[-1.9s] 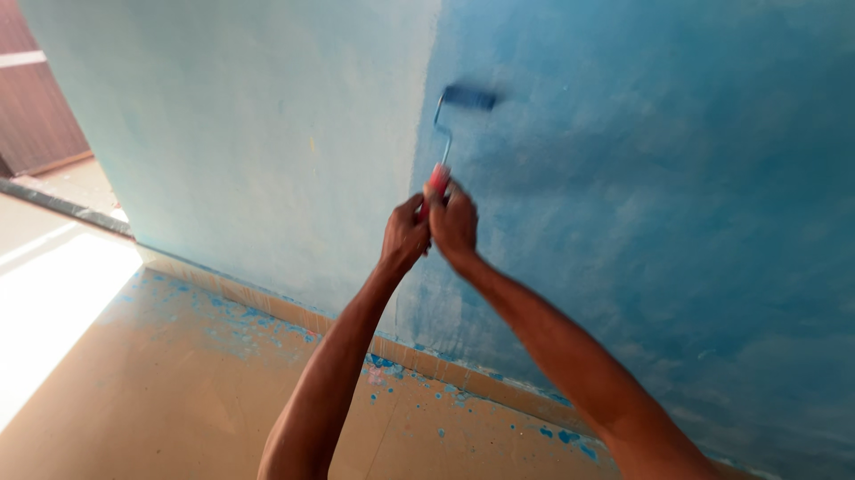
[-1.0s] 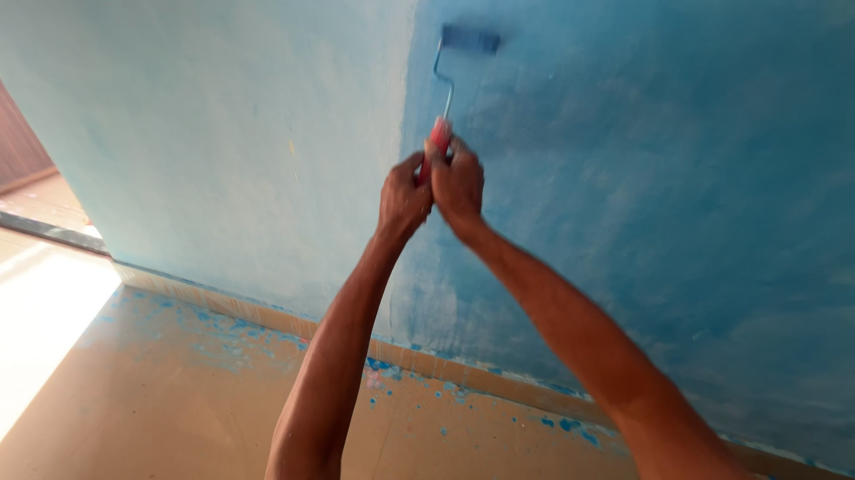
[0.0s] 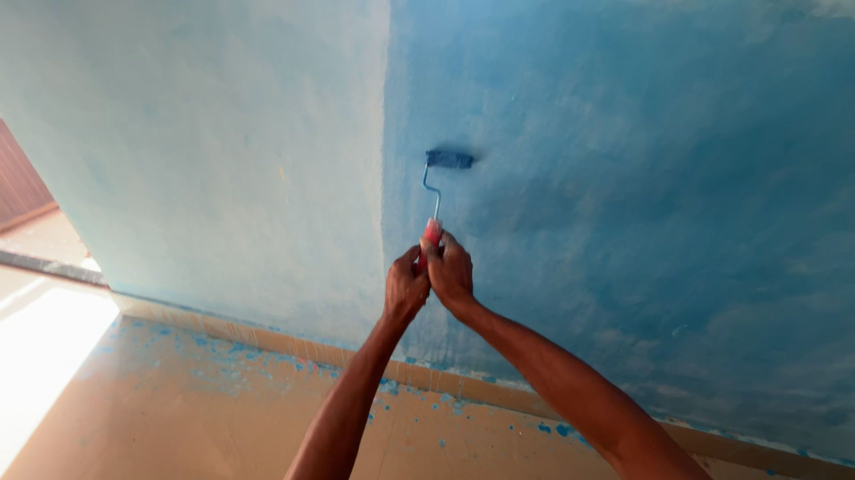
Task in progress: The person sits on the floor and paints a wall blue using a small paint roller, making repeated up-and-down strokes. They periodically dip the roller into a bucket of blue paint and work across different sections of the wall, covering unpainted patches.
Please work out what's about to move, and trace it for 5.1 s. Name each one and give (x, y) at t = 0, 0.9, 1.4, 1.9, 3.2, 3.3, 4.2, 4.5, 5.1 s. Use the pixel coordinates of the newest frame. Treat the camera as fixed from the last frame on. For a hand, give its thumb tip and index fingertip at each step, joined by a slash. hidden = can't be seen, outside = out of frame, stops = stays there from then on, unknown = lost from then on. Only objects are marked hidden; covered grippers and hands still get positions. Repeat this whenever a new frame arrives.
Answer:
small paint roller with red handle: (438, 199) (455, 144) (464, 172) (468, 116) (497, 131) (498, 137) (499, 242) (498, 187) (480, 180)
left hand: (431, 254)/(431, 249) (450, 207)/(450, 207) (458, 237)/(462, 236) (455, 195)/(463, 190) (480, 212)/(487, 201) (483, 220)/(490, 206) (510, 300)/(508, 287) (541, 255)/(530, 231) (545, 226)/(543, 216)
right hand: (423, 237)/(431, 232) (442, 186)/(453, 177) (451, 217)/(459, 211) (455, 166)/(461, 169) (481, 183)/(484, 180) (484, 188)/(487, 186) (495, 282)/(503, 268) (511, 229)/(516, 215) (516, 215)/(531, 218)

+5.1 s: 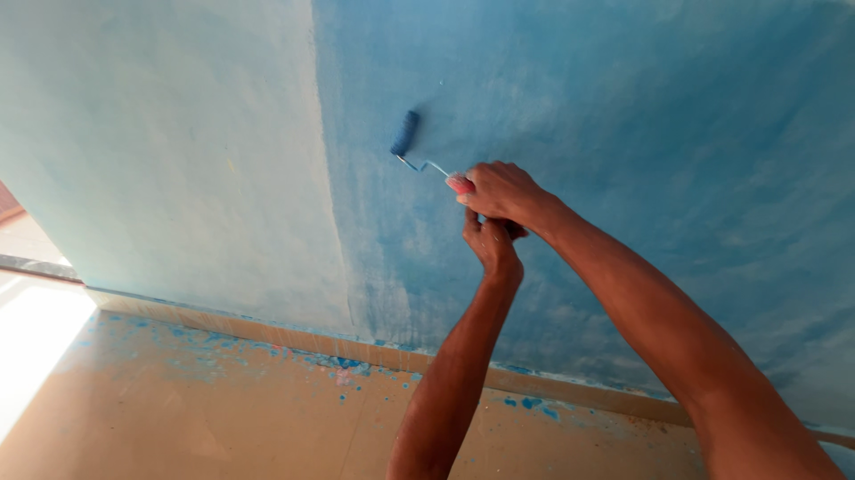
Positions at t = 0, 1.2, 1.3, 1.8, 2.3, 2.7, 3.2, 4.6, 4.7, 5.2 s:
small paint roller with red handle: (432, 165) (395, 239) (391, 226) (372, 232) (363, 224) (362, 232) (350, 233) (364, 280) (366, 264) (396, 248)
left hand: (495, 209)/(495, 199) (403, 290)/(403, 285) (392, 276)/(394, 271) (364, 282)/(366, 271) (355, 277)/(356, 268) (359, 284)/(362, 278) (343, 283)/(345, 277) (355, 318)/(355, 308) (351, 306)/(352, 290) (386, 290)/(385, 273)
right hand: (467, 199)/(483, 202) (387, 277)/(395, 267) (381, 263)/(392, 246) (357, 267)/(367, 251) (348, 261)/(357, 250) (349, 269)/(361, 254) (337, 272)/(351, 255) (347, 309)/(357, 300) (344, 292)/(354, 282) (378, 278)/(387, 274)

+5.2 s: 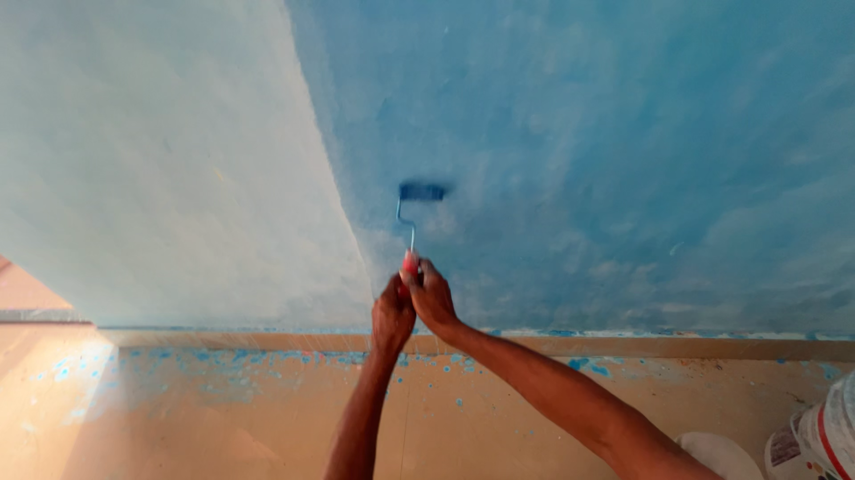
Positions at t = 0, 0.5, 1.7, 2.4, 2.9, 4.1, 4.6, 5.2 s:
small paint roller with red handle: (413, 231) (429, 237) (459, 241) (505, 253) (509, 239) (450, 236) (440, 251) (444, 271)
left hand: (411, 278)/(406, 260) (430, 286)/(426, 273) (452, 294)/(448, 274) (553, 285)/(548, 276) (557, 268)/(560, 258) (486, 279)/(479, 267) (447, 304)/(442, 295) (455, 309)/(455, 306)
right hand: (400, 266)/(408, 260) (419, 274)/(426, 268) (447, 275)/(452, 267) (532, 285)/(537, 278) (540, 271)/(550, 258) (467, 273)/(471, 257) (436, 293)/(438, 286) (444, 304)/(449, 290)

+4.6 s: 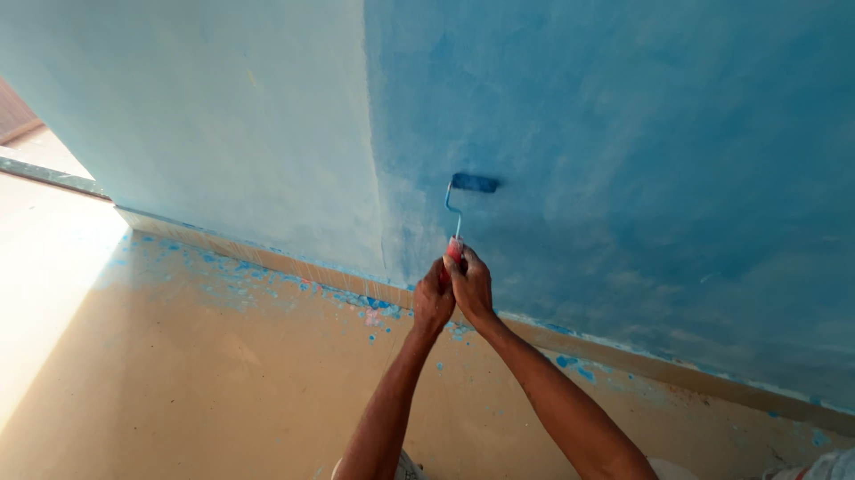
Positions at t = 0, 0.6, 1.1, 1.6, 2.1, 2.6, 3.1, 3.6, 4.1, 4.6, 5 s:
small paint roller with red handle: (461, 217) (460, 238) (449, 241) (449, 218) (447, 226) (428, 241) (405, 258) (405, 282) (413, 287) (427, 285) (434, 295)
left hand: (454, 272)/(452, 262) (461, 280)/(462, 276) (452, 291)/(453, 280) (493, 260)/(502, 255) (486, 259)/(500, 263) (456, 279)/(455, 267) (404, 290)/(400, 277) (398, 316)/(399, 312) (409, 323)/(406, 315) (426, 326)/(420, 318) (433, 336)/(426, 330)
right hand: (446, 259)/(450, 252) (452, 271)/(459, 259) (441, 278)/(450, 268) (475, 254)/(486, 249) (471, 257)/(487, 259) (437, 275)/(447, 270) (391, 287)/(399, 280) (387, 306)/(396, 299) (397, 311)/(405, 305) (413, 314)/(421, 307) (419, 322)/(426, 319)

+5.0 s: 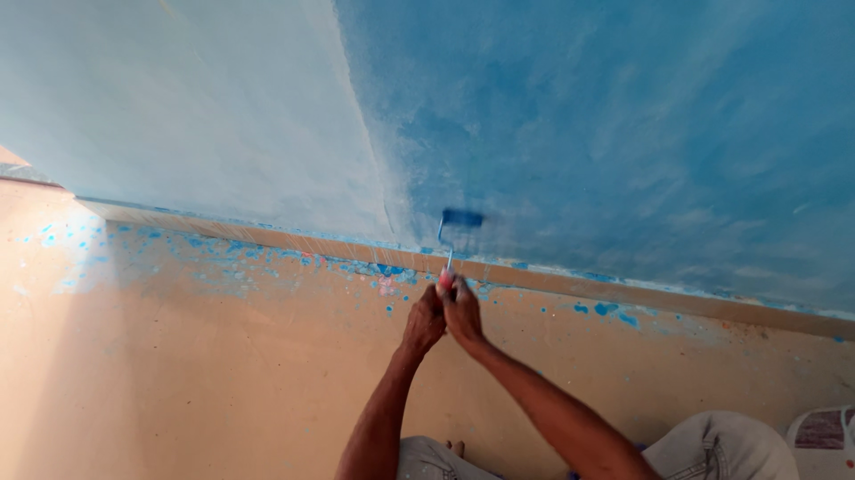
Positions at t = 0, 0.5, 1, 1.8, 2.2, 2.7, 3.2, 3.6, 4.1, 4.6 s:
small paint roller with red handle: (452, 251) (453, 259) (442, 274) (423, 270) (414, 270) (408, 255) (400, 238) (397, 251) (397, 227) (407, 225)
left hand: (456, 297)/(447, 291) (457, 314)/(453, 303) (445, 324)/(440, 314) (427, 313)/(425, 306) (419, 313)/(415, 310) (406, 300)/(408, 290) (398, 286)/(396, 272) (392, 300)/(393, 283) (394, 278)/(389, 263) (409, 276)/(399, 254)
right hand: (439, 282)/(445, 277) (442, 298)/(448, 297) (428, 302)/(434, 300) (409, 300)/(417, 297) (400, 298)/(409, 293) (392, 284)/(400, 278) (386, 274)/(393, 269) (380, 284)/(390, 275) (382, 265)/(393, 262) (396, 265)/(405, 259)

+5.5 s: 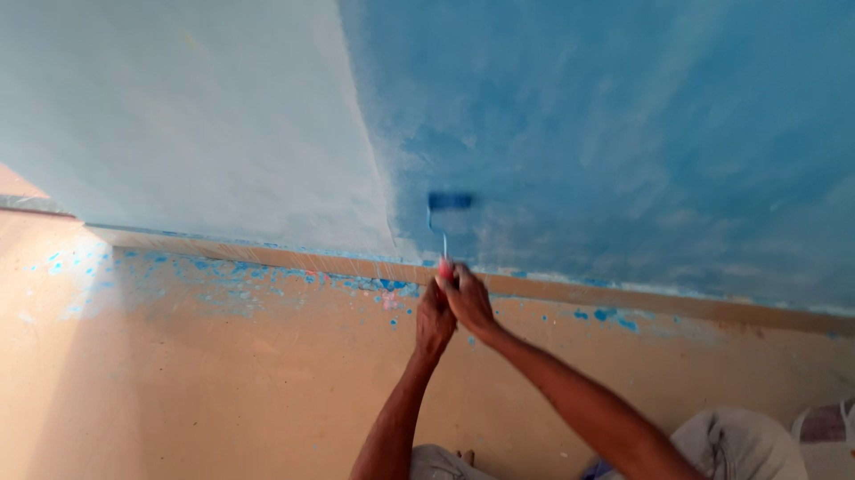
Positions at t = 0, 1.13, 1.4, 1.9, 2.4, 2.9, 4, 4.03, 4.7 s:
small paint roller with red handle: (445, 239) (463, 279) (478, 244) (479, 267) (486, 273) (494, 287) (520, 280) (518, 281) (536, 306)
left hand: (454, 287)/(449, 276) (466, 314)/(455, 306) (482, 298)/(471, 288) (486, 312)/(474, 298) (491, 325)/(472, 301) (496, 333)/(481, 317) (509, 343)/(501, 325) (509, 345)/(500, 327) (557, 348)/(538, 338)
right hand: (438, 278)/(448, 271) (447, 303)/(456, 300) (466, 284)/(476, 283) (468, 302)/(475, 291) (473, 306)/(478, 303) (479, 314)/(483, 311) (502, 314)/(502, 310) (501, 316)/(501, 313) (528, 330)/(530, 328)

